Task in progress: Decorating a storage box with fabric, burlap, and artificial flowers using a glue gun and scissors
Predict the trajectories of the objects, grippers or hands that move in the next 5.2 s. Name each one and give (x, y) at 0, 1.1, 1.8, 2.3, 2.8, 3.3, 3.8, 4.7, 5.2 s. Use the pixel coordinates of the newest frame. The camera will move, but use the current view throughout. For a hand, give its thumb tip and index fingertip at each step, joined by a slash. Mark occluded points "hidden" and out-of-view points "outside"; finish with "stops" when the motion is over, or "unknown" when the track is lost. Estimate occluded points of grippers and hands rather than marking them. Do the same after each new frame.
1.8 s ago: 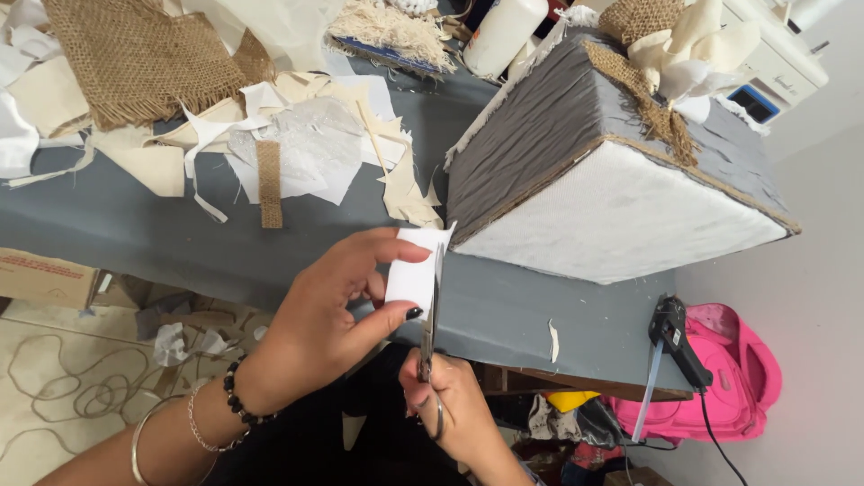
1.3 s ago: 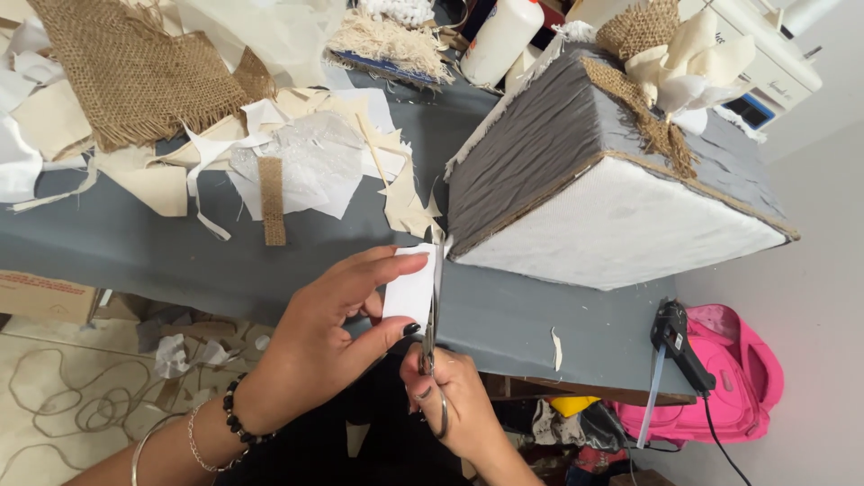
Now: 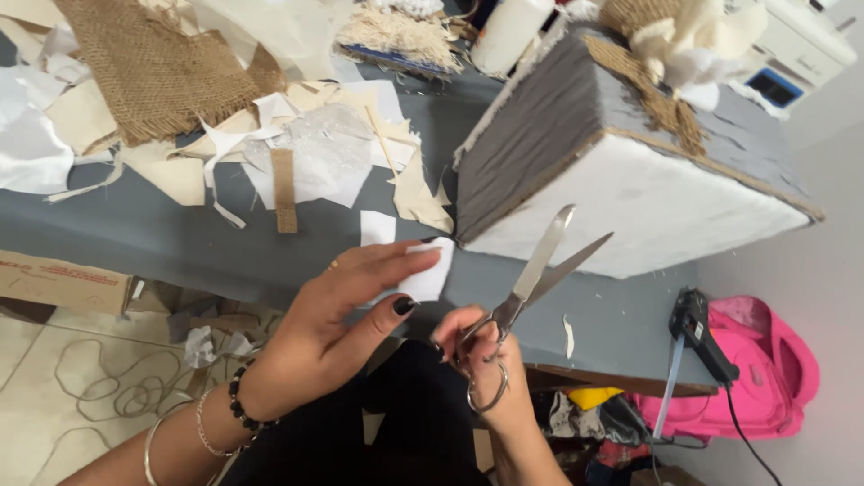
metal scissors: (510, 308) (570, 360) (570, 372) (481, 363) (476, 353) (481, 355) (462, 342) (444, 304) (419, 279)
small white fabric piece: (427, 270) (495, 400) (498, 342) (462, 318) (454, 313) (449, 318) (426, 328) (393, 292) (385, 303)
left hand: (401, 304)/(432, 258) (478, 386)/(498, 439) (492, 338)/(493, 352) (455, 325)/(441, 334) (448, 318)/(420, 325) (473, 311)/(449, 317) (452, 316)/(434, 321) (409, 273)/(393, 285) (398, 291)/(388, 305)
right hand: (493, 339)/(437, 340) (510, 373)/(511, 367) (547, 407)/(514, 385) (470, 420)/(464, 416) (462, 410)/(466, 416) (463, 414)/(472, 419) (441, 392)/(457, 405) (427, 359)/(444, 365) (427, 299)/(427, 283)

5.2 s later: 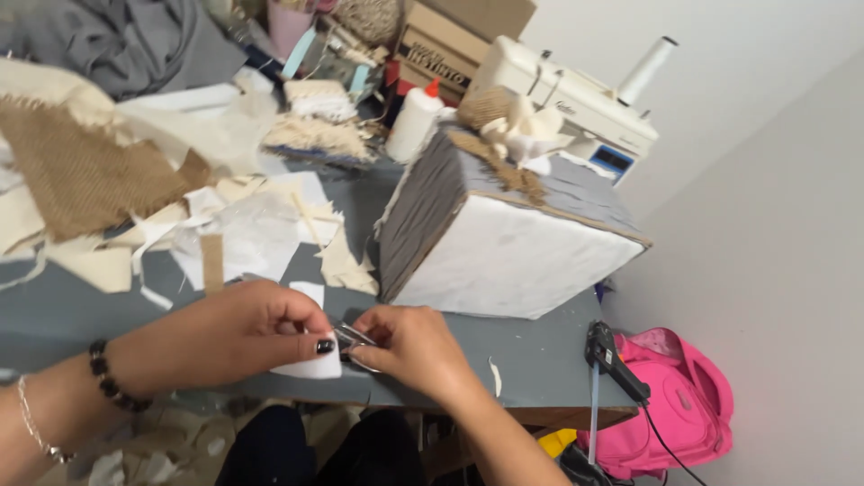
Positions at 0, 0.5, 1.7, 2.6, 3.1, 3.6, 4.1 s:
metal scissors: (351, 340) (306, 308) stops
gray fabric-covered box with flower: (499, 223) (499, 223) (486, 263) (453, 276) (508, 259) (521, 235) (495, 269)
small white fabric piece: (313, 359) (427, 293) (354, 361) (365, 418) (347, 482) (421, 437) (561, 228)
left hand: (325, 345)/(316, 361) (430, 285)/(434, 284) (351, 361)/(358, 351) (353, 415)/(363, 391) (316, 477)/(335, 473) (395, 415)/(410, 415) (544, 228)/(530, 222)
right hand: (357, 354)/(356, 339) (730, 230)/(659, 212) (525, 370)/(578, 339) (466, 393)/(470, 390) (587, 221)/(598, 220) (572, 164)/(564, 160) (642, 197)/(635, 182)

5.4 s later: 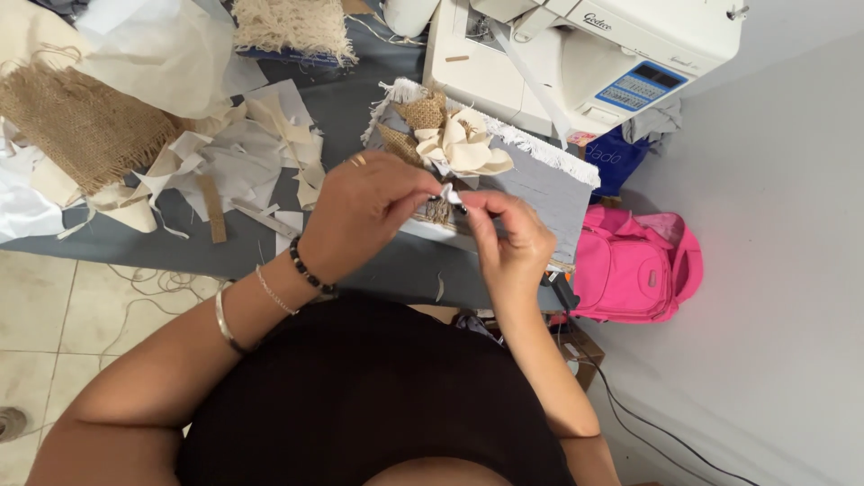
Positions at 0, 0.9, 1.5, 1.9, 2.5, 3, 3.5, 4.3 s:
small white fabric piece: (450, 194) (447, 184) (448, 177) (448, 174) (445, 185) (473, 253) (442, 271) (248, 224)
left hand: (436, 191)/(441, 190) (424, 167)/(425, 167) (422, 164)/(409, 176) (421, 155)/(411, 178) (421, 175)/(411, 182) (433, 250)/(436, 262) (424, 273)/(435, 267) (225, 232)/(227, 216)
right hand: (467, 203)/(468, 198) (468, 185)/(473, 182) (461, 181)/(475, 183) (459, 184)/(466, 181) (466, 197)/(472, 198) (496, 260)/(520, 250) (449, 281)/(454, 279) (320, 249)/(311, 246)

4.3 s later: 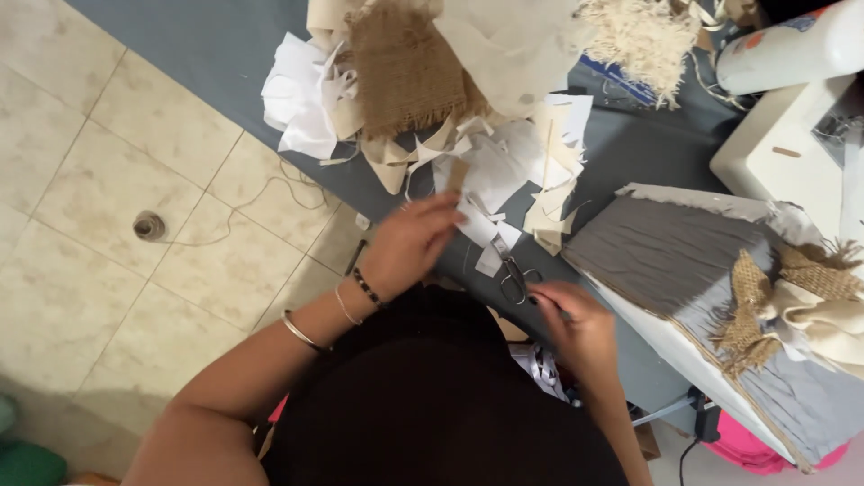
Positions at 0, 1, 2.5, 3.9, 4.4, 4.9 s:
metal scissors: (505, 257) (572, 317) (579, 238) (628, 270) (628, 286) (590, 259)
long cream fabric strip: hidden (439, 150) (482, 150) (493, 253) (451, 241) (417, 181)
left hand: (454, 231)/(467, 219) (447, 130)/(431, 104) (488, 113)/(502, 127) (475, 262)/(498, 219) (396, 227)/(411, 214) (372, 99)/(373, 102)
right hand: (537, 296)/(530, 289) (560, 363)/(567, 341) (480, 208)/(513, 206) (547, 234)/(552, 246) (521, 265)/(543, 265) (500, 267)/(503, 261)

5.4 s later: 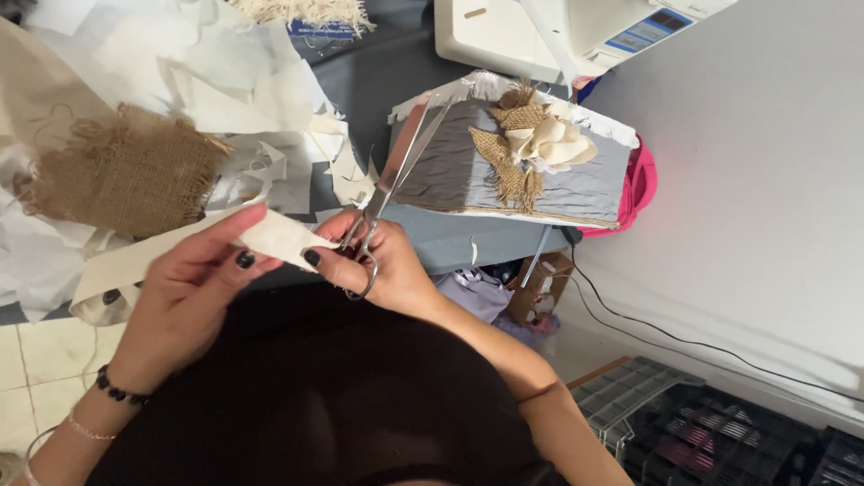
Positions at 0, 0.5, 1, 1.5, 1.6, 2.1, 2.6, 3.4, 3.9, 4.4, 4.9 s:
metal scissors: (378, 203) (383, 197) (351, 199) (362, 238) (354, 256) (335, 282) (335, 280) (314, 276) (314, 223) (389, 180) (367, 205)
long cream fabric strip: (203, 243) (204, 222) (187, 228) (219, 205) (235, 212) (292, 222) (301, 223) (303, 211) (199, 151) (164, 129) (164, 129)
small cream fabric piece: hidden hidden hidden hidden hidden hidden hidden hidden hidden (299, 220) (291, 253)
left hand: (258, 262)/(262, 215) (238, 260)/(220, 211) (244, 287)/(232, 204) (191, 284)/(194, 184) (197, 294)/(223, 192) (215, 321)/(291, 214) (225, 316)/(306, 210) (236, 303)/(297, 200) (192, 184)/(146, 65) (289, 244)/(256, 165) (284, 249)/(279, 231)
right hand: (313, 258)/(317, 249) (324, 267)/(323, 251) (299, 263)/(298, 242) (382, 314)/(384, 276) (386, 327)/(394, 283) (385, 347)/(401, 295) (384, 335)/(401, 295) (353, 329)/(373, 296) (336, 278)/(360, 262) (331, 238)/(338, 217) (328, 265)/(332, 255)

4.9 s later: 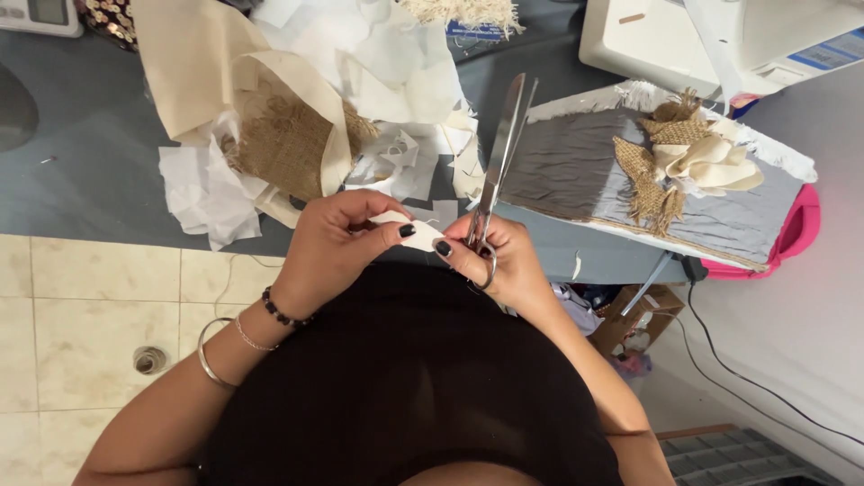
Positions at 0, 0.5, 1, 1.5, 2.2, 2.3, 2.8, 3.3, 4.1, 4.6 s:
metal scissors: (489, 200) (435, 190) (440, 180) (430, 179) (444, 223) (447, 226) (446, 224) (455, 211) (420, 198) (420, 198)
small cream fabric piece: (412, 232) (394, 209) (405, 230) (374, 211) (362, 221) (368, 217) (370, 211) (367, 199) (574, 273) (736, 234)
left hand: (408, 228)/(406, 210) (383, 206)/(377, 190) (428, 233)/(422, 197) (383, 204)/(389, 198) (390, 222)/(388, 259) (394, 223)/(389, 264) (387, 209)/(396, 216) (382, 198)/(389, 205) (562, 273)/(563, 269) (711, 231)/(711, 237)
right hand: (441, 250)/(445, 242) (458, 224)/(460, 200) (454, 220)/(450, 228) (460, 220)/(464, 197) (432, 316)/(440, 272) (431, 321)/(444, 275) (420, 306)/(443, 289) (422, 282)/(454, 288) (612, 289)/(608, 280) (759, 250)/(764, 244)

